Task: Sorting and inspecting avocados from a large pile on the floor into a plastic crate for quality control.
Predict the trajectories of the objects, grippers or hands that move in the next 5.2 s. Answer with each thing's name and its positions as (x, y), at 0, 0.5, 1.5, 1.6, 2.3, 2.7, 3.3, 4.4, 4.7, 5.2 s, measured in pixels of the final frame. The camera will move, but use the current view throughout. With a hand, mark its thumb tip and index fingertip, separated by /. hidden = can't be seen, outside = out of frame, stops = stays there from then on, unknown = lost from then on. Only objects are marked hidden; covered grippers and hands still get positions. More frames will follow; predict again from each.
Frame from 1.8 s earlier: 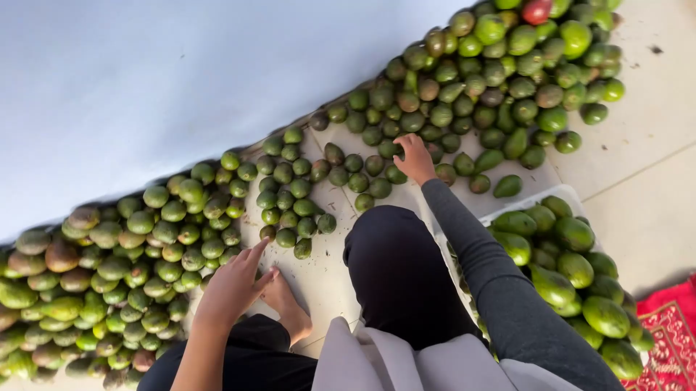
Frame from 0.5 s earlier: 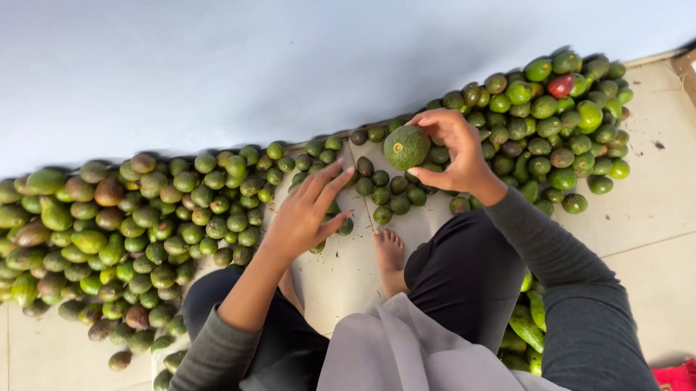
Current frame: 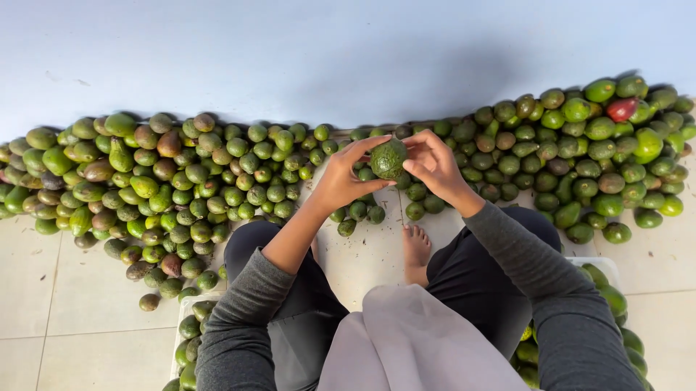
left hand: (393, 181)/(389, 133) (387, 181)/(379, 134) (389, 169)/(386, 129) (385, 166)/(381, 130) (385, 170)/(379, 131) (390, 178)/(381, 130) (383, 173)/(376, 136) (384, 174)/(375, 130) (383, 175)/(373, 129) (379, 162)/(370, 127)
right hand: (406, 162)/(405, 147) (390, 175)/(397, 136) (407, 154)/(410, 133) (405, 156)/(408, 137) (396, 167)/(404, 138) (392, 174)/(401, 140) (389, 178)/(393, 155) (400, 162)/(400, 135) (391, 166)/(390, 138) (385, 173)/(389, 138)

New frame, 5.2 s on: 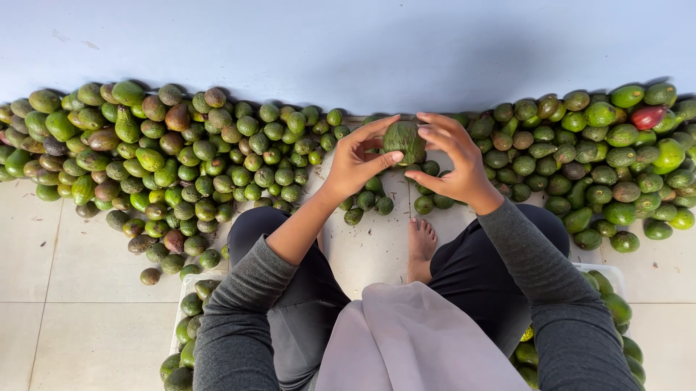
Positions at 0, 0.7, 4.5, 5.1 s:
left hand: (403, 154)/(397, 116) (404, 160)/(402, 122) outside (204, 136)/(191, 127)

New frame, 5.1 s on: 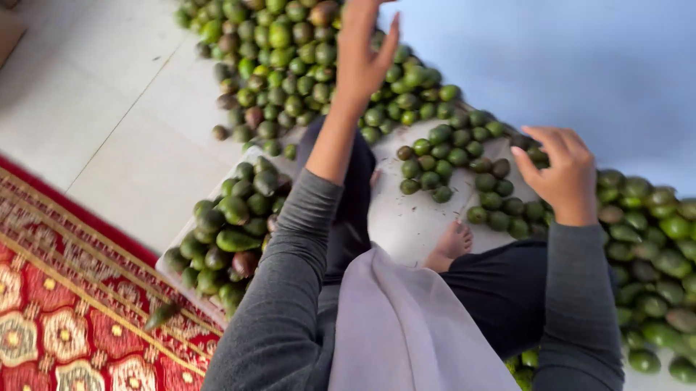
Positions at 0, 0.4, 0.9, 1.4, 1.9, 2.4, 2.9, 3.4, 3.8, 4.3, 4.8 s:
bright green avocado: hidden hidden (418, 76) (432, 70) (553, 55) (577, 133) (562, 138) (564, 119) (567, 136) (565, 123) (563, 124)
left hand: (392, 21)/(388, 6) (450, 74)/(450, 68) (431, 81)/(415, 65) (449, 78)/(435, 69) (561, 63)/(554, 47) (572, 142)/(585, 105) (536, 141)/(589, 110) (556, 133)/(569, 99) (552, 156)/(594, 107) (556, 132)/(569, 104) (552, 141)/(576, 100)
right hand: (515, 148)/(523, 130) (525, 161)/(530, 141) (519, 188)/(522, 163) (528, 175)/(530, 152) (541, 150)/(553, 126) (550, 152)/(611, 118) (542, 154)/(602, 126) (553, 146)/(596, 117) (541, 156)/(594, 124) (548, 146)/(587, 115) (577, 143)/(585, 121)

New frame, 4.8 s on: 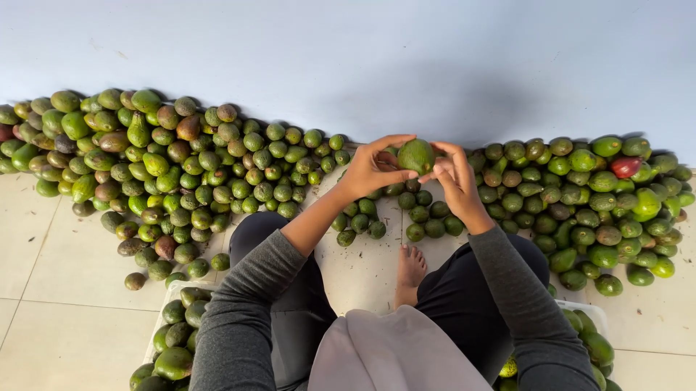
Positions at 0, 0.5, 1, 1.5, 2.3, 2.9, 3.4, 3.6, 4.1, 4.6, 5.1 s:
bright green avocado: (416, 157) (421, 155) (427, 161) (414, 158) (418, 160) (414, 163) (423, 164) (413, 159) (377, 131) (339, 126) (220, 184)
left hand: (415, 176)/(414, 137) (420, 175)/(418, 133) (420, 177)/(421, 135) (410, 159)/(413, 135) (414, 162)/(417, 134) (408, 160)/(411, 144) (421, 185)/(423, 139) (416, 178)/(405, 130) (346, 126)/(395, 134) (319, 112)/(364, 120) (204, 190)/(210, 165)
right hand: (436, 166)/(432, 146) (440, 162)/(436, 147) (425, 176)/(436, 142) (419, 179)/(431, 145) (417, 180)/(431, 144) (415, 184)/(431, 146) (432, 173)/(435, 150) (439, 171)/(433, 148) (453, 162)/(436, 144) stops

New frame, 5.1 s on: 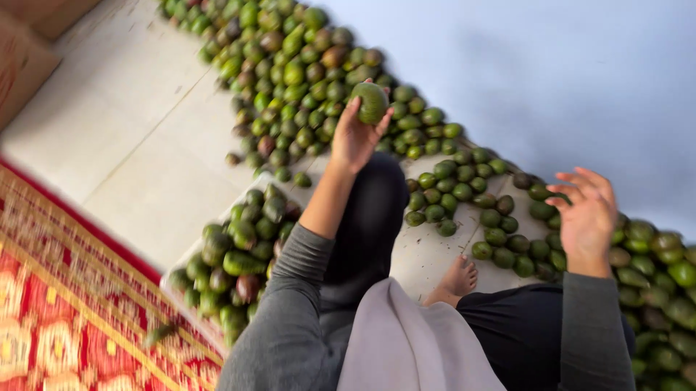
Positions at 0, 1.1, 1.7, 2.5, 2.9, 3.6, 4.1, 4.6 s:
bright green avocado: (369, 103) (200, 289) hidden hidden hidden hidden hidden hidden
round green avocado: hidden hidden hidden hidden hidden (478, 141) (581, 128) (578, 179)
left hand: (356, 101)/(368, 84) (192, 276)/(186, 280) (156, 191)/(150, 190) (471, 163)/(463, 154) (448, 185)/(452, 163) (476, 154)/(490, 127) (586, 126)/(577, 114) (579, 181)/(591, 162)

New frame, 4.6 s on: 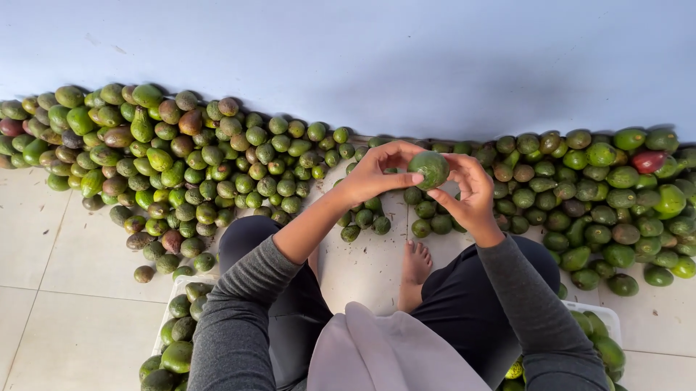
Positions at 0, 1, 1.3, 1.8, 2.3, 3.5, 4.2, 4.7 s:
left hand: (424, 178)/(428, 152) (425, 198)/(430, 159) (426, 191)/(427, 156) (424, 195)/(425, 149) (426, 193)/(431, 147) (424, 194)/(416, 159) (424, 191)/(422, 152) (427, 196)/(432, 149)

